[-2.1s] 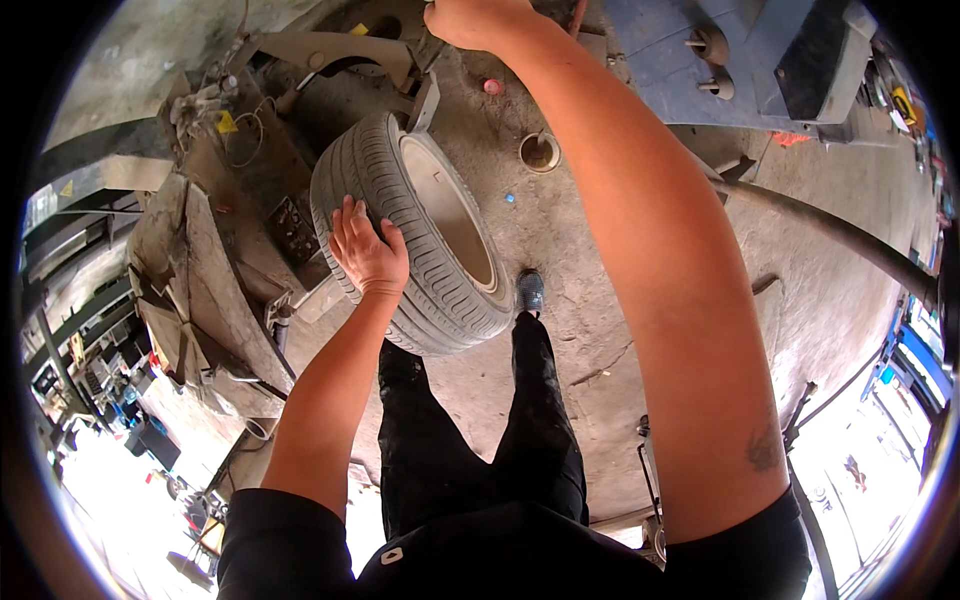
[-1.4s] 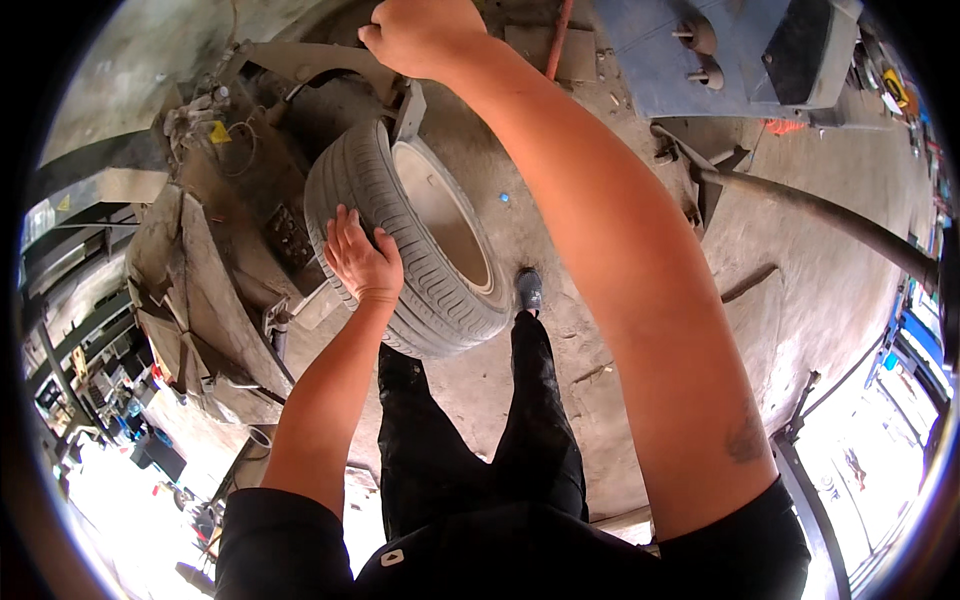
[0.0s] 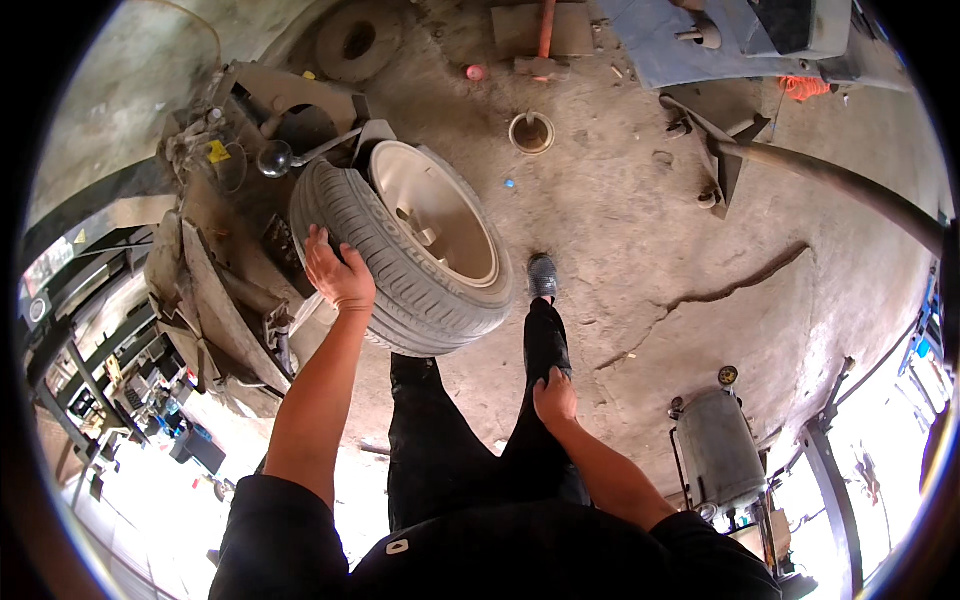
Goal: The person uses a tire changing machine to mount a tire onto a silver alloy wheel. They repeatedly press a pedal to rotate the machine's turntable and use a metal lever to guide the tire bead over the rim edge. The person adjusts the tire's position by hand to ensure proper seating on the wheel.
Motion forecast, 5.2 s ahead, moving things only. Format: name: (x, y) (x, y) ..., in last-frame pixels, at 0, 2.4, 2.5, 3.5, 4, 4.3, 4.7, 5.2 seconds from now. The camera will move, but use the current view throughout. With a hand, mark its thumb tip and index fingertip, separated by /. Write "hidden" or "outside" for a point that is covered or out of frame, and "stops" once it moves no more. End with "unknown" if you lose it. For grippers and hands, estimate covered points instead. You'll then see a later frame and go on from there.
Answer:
tire on silver alloy wheel: (402, 249) (400, 256) (398, 256) (379, 253) (389, 237) (396, 238) (392, 246) (388, 229)
bead breaker arm with blade and lever handle: (360, 129) (360, 129) (360, 129) (366, 106) (374, 89) (380, 86) (384, 86) (379, 77)
left hand: (345, 244)/(324, 228) (348, 240)/(328, 227) (351, 240)/(330, 226) (372, 259)/(352, 244) (361, 257)/(345, 242) (360, 257)/(345, 243) (360, 255)/(345, 240) (346, 219)/(330, 206)
right hand: (535, 380)/(548, 374) (423, 342)/(426, 338) (423, 341)/(426, 338) (339, 59)/(340, 53) (325, 37)/(341, 38) (362, 29)/(369, 30) (408, 28)/(410, 27) (334, 26)/(338, 25)

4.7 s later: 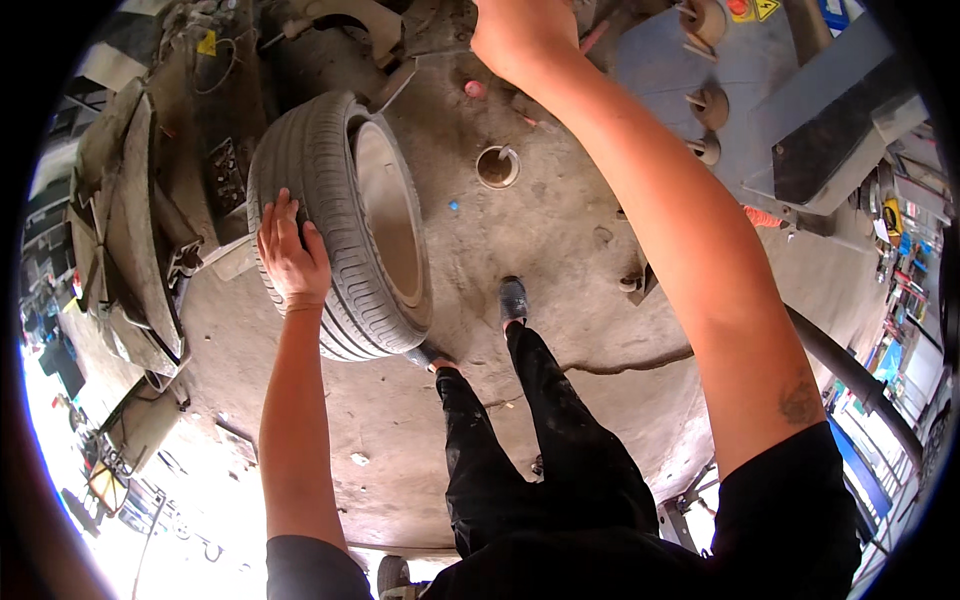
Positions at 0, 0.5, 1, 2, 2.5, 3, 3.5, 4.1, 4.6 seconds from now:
tire on silver alloy wheel: (341, 226) (342, 206) (328, 203) (320, 224) (310, 224) (309, 224) (317, 218) (335, 215) (352, 226)
bead breaker arm with blade and lever handle: (402, 60) (405, 48) (382, 58) (376, 66) (359, 66) (364, 66) (377, 61) (375, 76) (375, 76)
left hand: (304, 223)/(294, 200) (305, 177)/(295, 156) (301, 199)/(291, 176) (316, 209)/(298, 179) (318, 203)/(302, 178) (316, 206)/(299, 178) (312, 206)/(297, 181) (300, 209)/(288, 183) (290, 210)/(280, 186)
right hand: (490, 20)/(488, 19) outside outside/(407, 3) outside/(414, 5) outside outside/(421, 4) outside (474, 407)/(507, 400) (483, 403)/(509, 398)

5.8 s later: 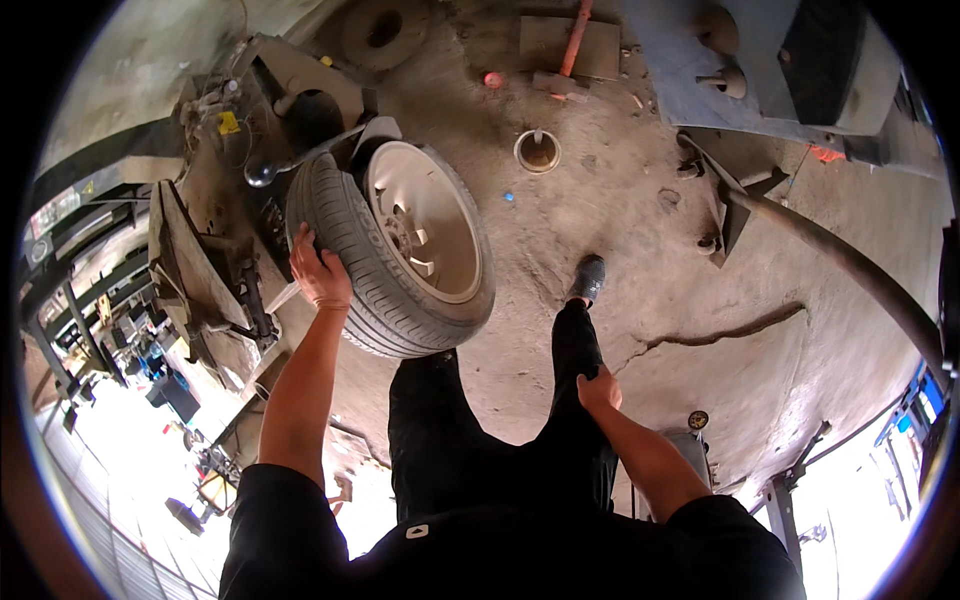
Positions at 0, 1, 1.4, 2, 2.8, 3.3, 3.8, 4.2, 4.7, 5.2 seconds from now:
tire on silver alloy wheel: (391, 250) (367, 261) (353, 278) (367, 306) (451, 361) (451, 367) (456, 351) (420, 295) (430, 322) (434, 323)
bead breaker arm with blade and lever handle: (367, 124) (367, 124) (367, 124) (415, 71) (360, 123) stops
left hand: (325, 250)/(312, 230) (344, 254)/(329, 236) (344, 250)/(328, 235) (410, 319)/(385, 302) (409, 429)/(415, 423) (398, 382)/(419, 370) (398, 359)/(429, 355) (403, 396)/(419, 372) (409, 388)/(394, 389) (430, 393)/(415, 396)
right hand: (582, 376)/(600, 369) (571, 385)/(585, 379) (323, 161)/(331, 118) outside (476, 313)/(490, 306) (458, 314)/(466, 315) (482, 309)/(476, 308) (491, 350)/(477, 346) (479, 287)/(495, 272) (439, 292)/(477, 271)

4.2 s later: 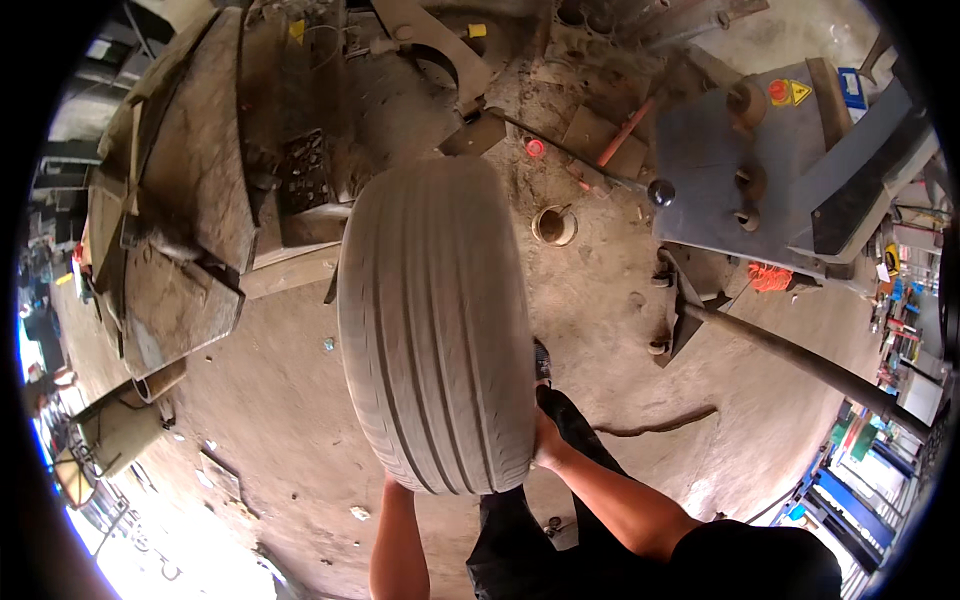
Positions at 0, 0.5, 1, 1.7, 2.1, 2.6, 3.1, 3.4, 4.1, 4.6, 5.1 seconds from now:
tire on silver alloy wheel: (438, 325) (445, 359) (467, 359) (463, 339) (469, 334) (453, 341) (445, 319) (447, 311) (428, 237) (453, 221) (448, 223)
bead breaker arm with blade and lever handle: (482, 109) (482, 109) (482, 109) (497, 107) (520, 89) (524, 91) (520, 88) (522, 87) (513, 82) (535, 82) (530, 83)
left hand: (374, 440)/(392, 417) (408, 431)/(375, 430) (444, 441)/(408, 442) (455, 397)/(404, 416) (486, 384)/(427, 402) (422, 338)/(374, 354) (449, 325)/(373, 305) (458, 310)/(384, 284) (396, 129)/(374, 130) (442, 205)/(423, 165) (427, 211)/(414, 170)
right hand: (527, 401)/(498, 397) (537, 331)/(541, 323) (500, 323)/(519, 317) (639, 167)/(660, 178) (685, 120)/(702, 136) (686, 122)/(703, 137) (684, 123)/(698, 138) (684, 126)/(697, 141) (678, 124)/(691, 139) (679, 113)/(688, 125) (622, 41)/(619, 45)

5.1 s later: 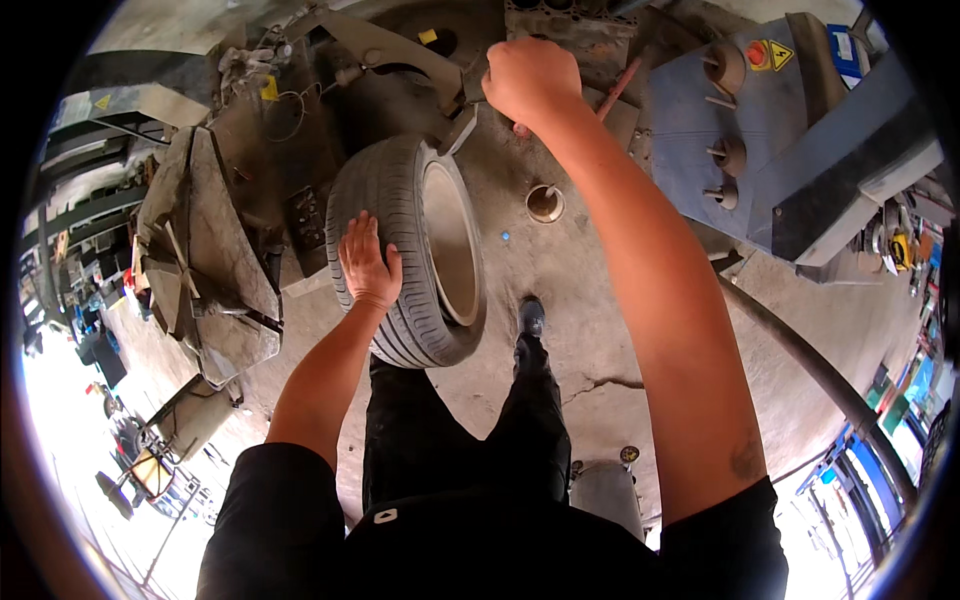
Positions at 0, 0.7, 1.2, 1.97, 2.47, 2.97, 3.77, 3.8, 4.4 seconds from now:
tire on silver alloy wheel: (406, 252) (389, 259) (397, 253) (403, 253) (405, 253) (408, 251) (419, 267) stops
bead breaker arm with blade and lever handle: (462, 105) (437, 114) (447, 109) (453, 110) (453, 113) (441, 125) (454, 149) stops
left hand: (389, 246)/(373, 217) (399, 241)/(377, 211) (396, 242)/(377, 213) (394, 233)/(375, 204) (392, 233)/(375, 205) (394, 235)/(377, 206) (376, 232)/(364, 207) (375, 231)/(364, 206) (367, 225)/(356, 203)
right hand: (503, 75)/(507, 75) (495, 67)/(510, 60) (481, 64)/(493, 59) (494, 77)/(495, 75) (496, 81)/(494, 79) (446, 78)/(459, 86) (509, 407)/(535, 404) (508, 410)/(535, 409) (517, 413)/(538, 414)

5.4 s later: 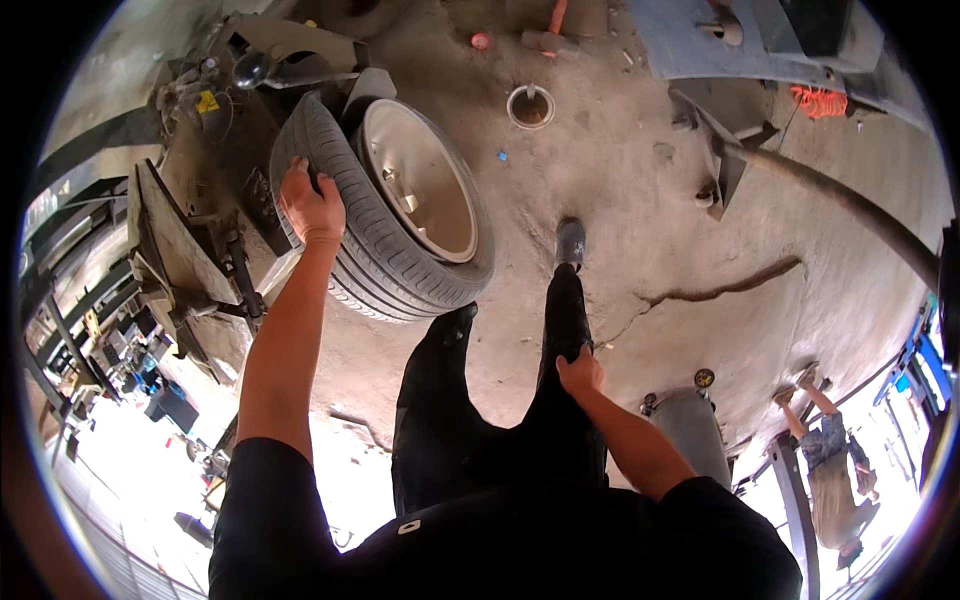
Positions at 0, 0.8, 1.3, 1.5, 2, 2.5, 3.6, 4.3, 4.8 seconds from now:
tire on silver alloy wheel: (384, 210) (359, 198) (356, 232) (392, 259) (467, 332) (501, 352) (404, 251) (379, 217) (361, 180)
bead breaker arm with blade and lever handle: (362, 73) (339, 80) (369, 42) (373, 42) (370, 62) (370, 62) (370, 62) (381, 28) (398, 4)
left hand: (321, 175)/(305, 159) (335, 172)/(315, 158) (377, 243)/(351, 225) (462, 331)/(426, 315) (413, 376)/(423, 366) (461, 370)/(481, 366) (373, 345)/(370, 328) (394, 232)/(347, 224) (314, 112)/(292, 122)
right hand: (561, 358)/(584, 350) (272, 47)/(280, 44) outside (498, 10)/outside (525, 269)/(524, 277) (526, 335)/(530, 324) (468, 291)/(467, 291) outside outside

